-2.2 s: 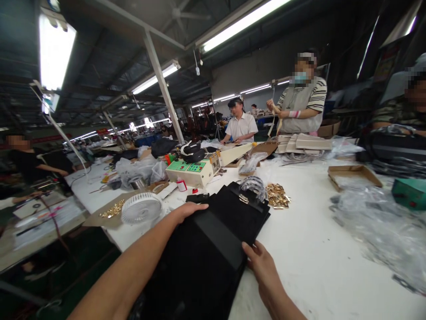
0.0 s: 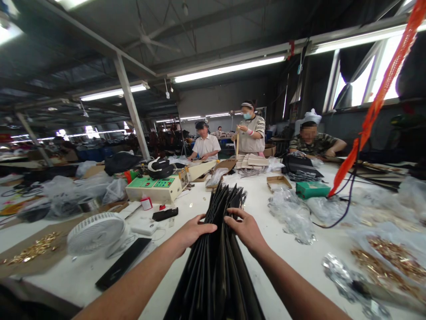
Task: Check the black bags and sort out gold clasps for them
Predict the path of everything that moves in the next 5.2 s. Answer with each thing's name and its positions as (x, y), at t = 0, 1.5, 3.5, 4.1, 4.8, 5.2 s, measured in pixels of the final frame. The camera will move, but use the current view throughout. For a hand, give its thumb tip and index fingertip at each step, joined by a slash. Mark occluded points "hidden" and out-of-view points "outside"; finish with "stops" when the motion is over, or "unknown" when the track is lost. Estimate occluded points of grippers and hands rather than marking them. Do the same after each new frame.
stack of black bags: (215, 262) (211, 268) (216, 268) (216, 268) (194, 267) (182, 269)
right hand: (226, 217)/(227, 212) (215, 220)/(219, 220) (212, 217)/(216, 220) (215, 217)/(215, 211) (199, 218)/(205, 209) (166, 273)/(173, 254)

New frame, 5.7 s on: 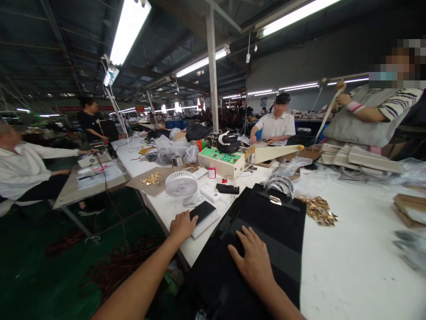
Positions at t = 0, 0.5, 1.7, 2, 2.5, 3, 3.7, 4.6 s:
black notebook: (202, 216) (198, 210) hidden outside outside stops
left hand: (198, 217)/(191, 213) (204, 214)/(201, 212) unknown
right hand: (233, 246)/(238, 233) (243, 239)/(245, 227) unknown

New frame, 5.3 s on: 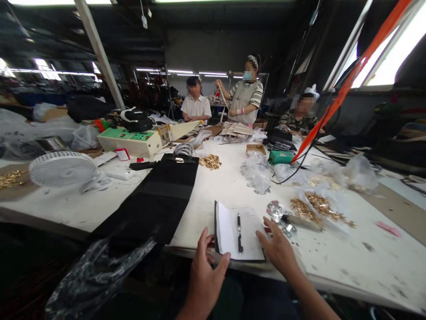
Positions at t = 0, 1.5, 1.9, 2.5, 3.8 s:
stack of black bags: (154, 200) (154, 200) (154, 200) (155, 199) (154, 210)
black notebook: (238, 233) (52, 211) (83, 203) (80, 196) (80, 196)
left hand: (225, 252)/(206, 230) (61, 213)/(71, 207) (83, 199)/(75, 196) (141, 196)/(135, 193) (133, 178)/(128, 178)

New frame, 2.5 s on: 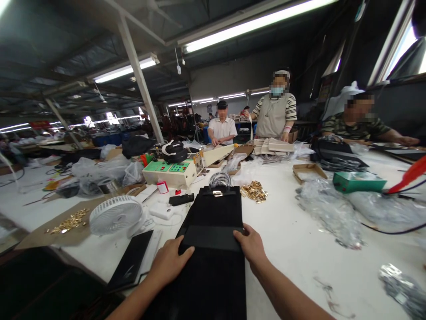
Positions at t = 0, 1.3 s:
stack of black bags: (208, 253) (216, 283)
left hand: (191, 246)/(181, 237) (184, 228)/(178, 224)
right hand: (234, 230)/(236, 225) (246, 232)/(247, 231)

